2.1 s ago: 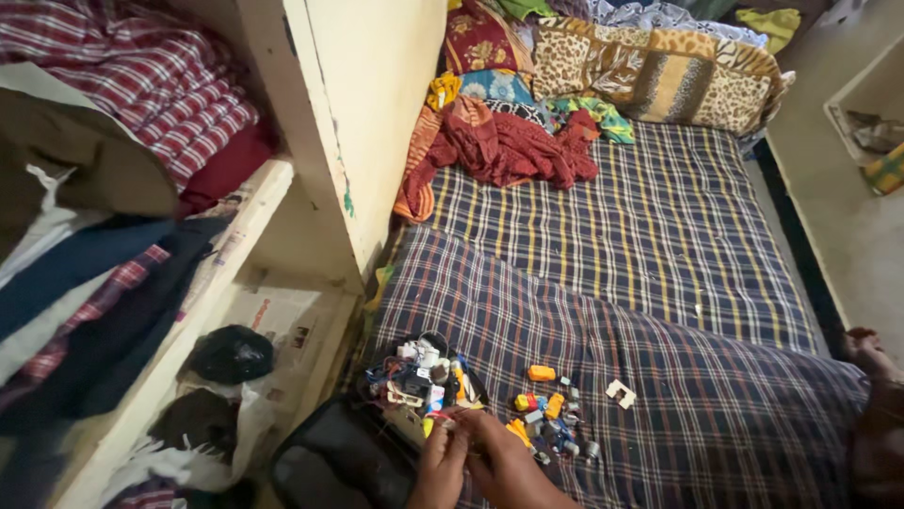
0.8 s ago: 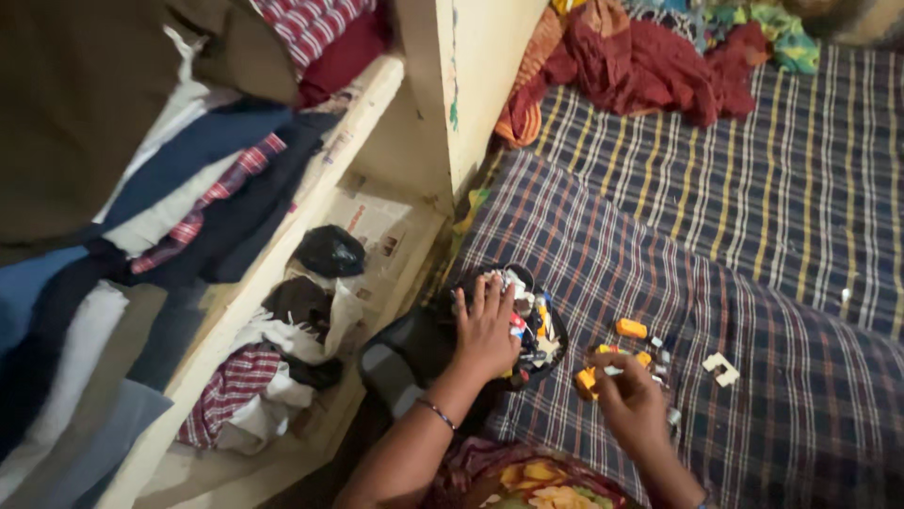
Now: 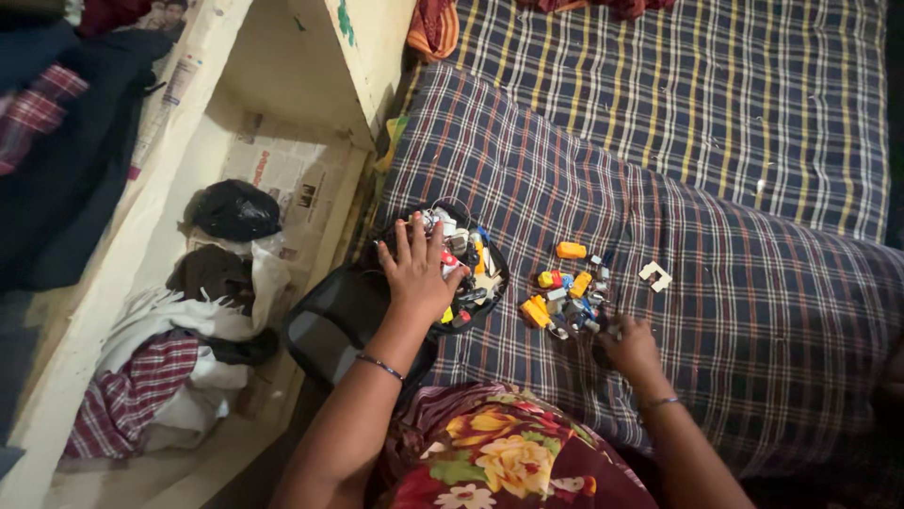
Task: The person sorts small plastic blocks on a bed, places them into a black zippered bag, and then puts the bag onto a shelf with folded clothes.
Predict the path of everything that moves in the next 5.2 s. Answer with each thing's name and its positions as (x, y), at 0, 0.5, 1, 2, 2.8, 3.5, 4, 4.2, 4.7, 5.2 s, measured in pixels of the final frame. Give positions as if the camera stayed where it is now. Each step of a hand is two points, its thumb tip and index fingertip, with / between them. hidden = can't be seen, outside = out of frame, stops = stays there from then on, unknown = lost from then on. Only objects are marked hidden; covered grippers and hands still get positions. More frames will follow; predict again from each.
yellow gear motor block: (533, 314) (533, 314) (531, 312) (436, 297) stops
white notched plastic piece: (654, 276) (654, 276) (654, 276) (654, 276) (654, 276) (647, 274) (583, 255) (479, 281) hidden hidden
orange-yellow gear motor block: (571, 250) (571, 250) (571, 250) (571, 250) (571, 250) (571, 250) (571, 250) (571, 250) (571, 250) (558, 266)
left hand: (465, 268)/(436, 221) (465, 269)/(439, 220) (461, 266)/(436, 219) (461, 295)/(432, 215) (462, 290)/(434, 214) (457, 281)/(430, 212) stops
right hand: (604, 333)/(614, 319) (606, 313)/(598, 294) (524, 324)/(538, 306) (493, 294)/(494, 278) (513, 286)/(507, 267) (645, 299)/(647, 279) (574, 270)/(583, 263) (487, 285)/(491, 276) (536, 272)/(542, 245) (566, 283)/(568, 260)

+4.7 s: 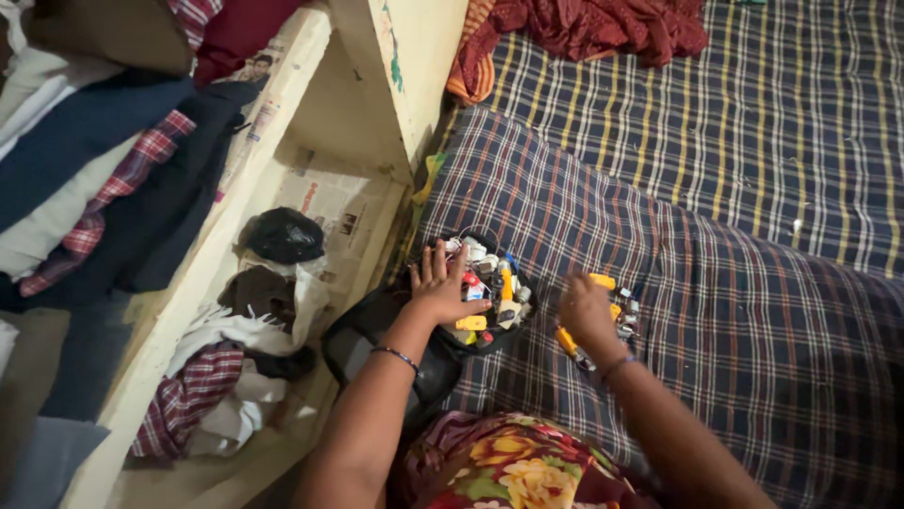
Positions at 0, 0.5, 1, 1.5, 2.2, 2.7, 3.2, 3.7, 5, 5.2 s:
orange-yellow gear motor block: (602, 283) (589, 294) (519, 288) (530, 284) stops
yellow block with red band: (579, 308) (579, 308) (579, 308) (579, 308) (563, 293) (520, 295) (525, 301) stops
blue battery connector with wires: hidden hidden hidden hidden hidden hidden hidden (522, 322) (492, 388) (476, 405)
left hand: (488, 309)/(462, 243) (486, 308)/(459, 243) (485, 309)/(459, 244) (487, 309)/(460, 242) (487, 308)/(461, 242) (486, 307)/(461, 242) (487, 308)/(461, 243) (487, 308)/(463, 243) (478, 391)/(489, 395) (458, 407)/(475, 413)
right hand: (565, 300)/(571, 274) (595, 312)/(597, 288) (527, 294)/(528, 280) (605, 294)/(605, 287) (561, 296)/(560, 290) (539, 296)/(540, 284) (541, 314)/(542, 308) (553, 289)/(539, 293) (507, 385)/(503, 363) (492, 400)/(487, 378)

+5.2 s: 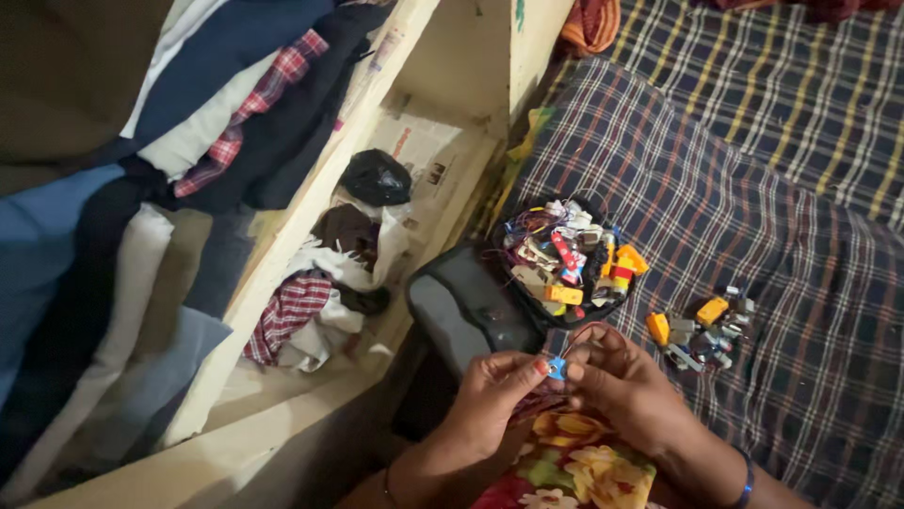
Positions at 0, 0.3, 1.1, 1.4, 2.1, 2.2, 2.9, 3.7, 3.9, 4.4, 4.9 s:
blue battery connector with wires: (555, 368) (538, 374) (502, 371) (496, 380) (440, 361) (439, 361) (451, 370) (446, 370) (447, 373) (444, 368) (433, 370)
left hand: (538, 366)/(552, 375) (521, 371)/(534, 380) (497, 376)/(502, 373) (489, 384)/(492, 380) (437, 365)/(435, 364) (437, 363)/(436, 363) (440, 361)/(447, 373) (431, 357)/(441, 368) (429, 356)/(439, 367) (428, 378)/(430, 353) (425, 390)/(424, 357)
right hand: (574, 366)/(568, 343) (556, 371)/(554, 352) (522, 373)/(519, 370) (521, 367)/(514, 367) (529, 350)/(521, 351) (521, 352)/(513, 348) (467, 371)/(462, 378) (462, 373)/(452, 360) (468, 373)/(460, 362) (475, 367)/(469, 359) (468, 370)/(462, 364)

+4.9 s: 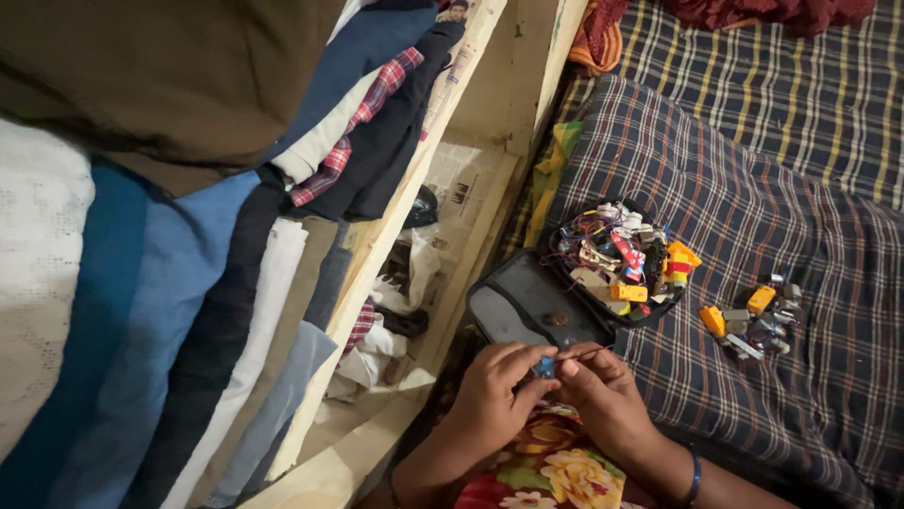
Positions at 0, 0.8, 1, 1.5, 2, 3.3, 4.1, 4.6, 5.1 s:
blue battery connector with wires: (545, 366) (545, 366) (551, 366) (581, 363) (608, 358) hidden hidden hidden hidden
yellow gear motor with metal end: (713, 321) (713, 321) (713, 321) (713, 321) (713, 321) (722, 314) (746, 303) (697, 315) (623, 254)
left hand: (554, 383)/(550, 350) (551, 376)/(554, 354) (551, 371)/(558, 355) (585, 378)/(585, 345) (604, 356)/(605, 356) (633, 304)/(631, 293) (717, 323)/(714, 297) (665, 319)/(660, 307) (604, 276)/(594, 268)
right hand: (571, 365)/(562, 360) (577, 364)/(572, 359) (581, 363)/(575, 358) (609, 354)/(602, 350) (624, 357)/(627, 339) (711, 324)/(720, 310) (728, 314)/(712, 303) (699, 321)/(686, 320) (736, 310)/(743, 290)

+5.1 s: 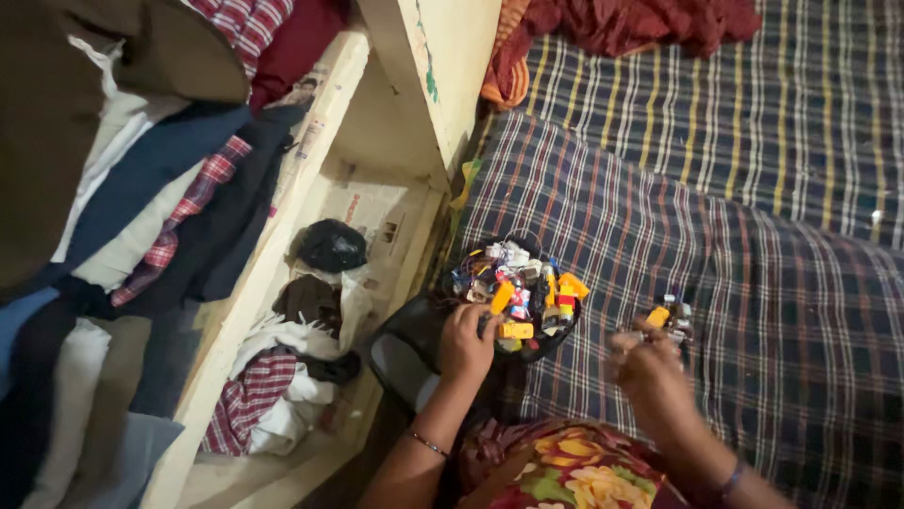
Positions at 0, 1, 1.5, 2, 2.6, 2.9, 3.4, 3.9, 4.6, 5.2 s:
small metal motor with yellow gear: hidden (623, 348) (559, 350) (488, 314) hidden hidden hidden hidden hidden hidden
small grey metal motor: hidden hidden hidden hidden hidden (634, 328) (574, 338) (587, 338) (589, 346) (574, 340)
small motor with red cap: hidden hidden hidden hidden hidden hidden (565, 349) (557, 339) (538, 346) hidden
left hand: (496, 318)/(486, 311) (555, 346)/(551, 335) (564, 363)/(553, 341) (497, 322)/(484, 309) (495, 325)/(482, 317) (483, 338)/(477, 320) (573, 370)/(558, 329) (548, 357)/(556, 340) (556, 351)/(558, 343) (524, 335)/(519, 333)
right hand: (619, 343)/(630, 320) (627, 345)/(630, 343) (588, 351)/(574, 349) (591, 357)/(582, 357) (625, 342)/(618, 319) (632, 330)/(629, 315) (586, 342)/(581, 322) (602, 342)/(581, 318) (576, 357)/(576, 328) (568, 359)/(569, 327)

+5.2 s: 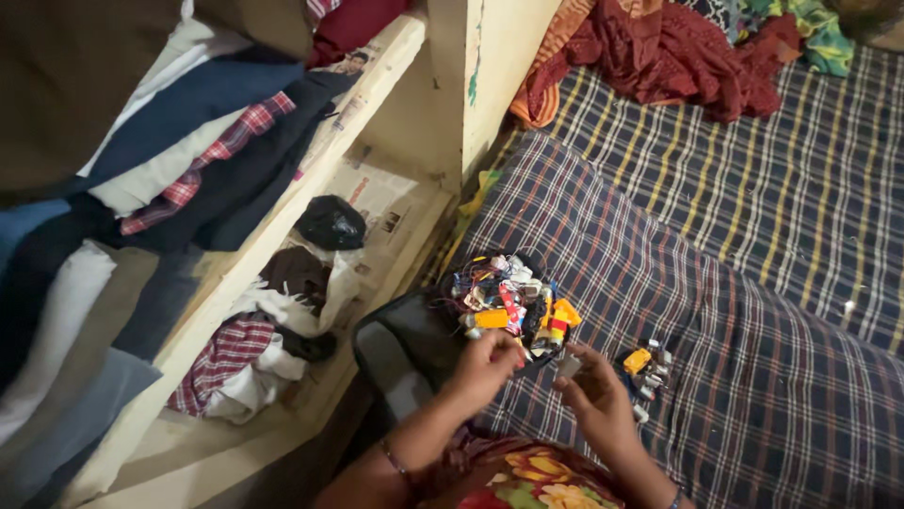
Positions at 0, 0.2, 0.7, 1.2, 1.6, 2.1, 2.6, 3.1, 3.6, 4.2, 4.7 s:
small grey metal motor: (569, 366) (572, 373) (574, 373) (552, 374) hidden hidden hidden hidden hidden hidden hidden
yellow block with cluster of small motors: (643, 366) (643, 366) (643, 366) (643, 366) (643, 366) (643, 366) (639, 363) (627, 377) (609, 371) (609, 371) hidden
left hand: (519, 352)/(514, 349) (495, 298)/(487, 292) (481, 285)/(487, 280) (543, 360)/(542, 364) (506, 325)/(495, 311) (474, 304)/(479, 283) (492, 334)/(489, 284) (496, 363)/(497, 313) (491, 380)/(490, 334) (483, 383)/(482, 340) (516, 417)/(524, 402)
right hand: (560, 384)/(566, 352) (563, 387)/(569, 355) (567, 385)/(573, 354) (557, 396)/(558, 357) (594, 362)/(589, 362) (728, 359)/(692, 343) (624, 378)/(652, 344) (630, 389)/(636, 360) (654, 359)/(652, 349) (685, 337)/(679, 328) (591, 368)/(580, 359)

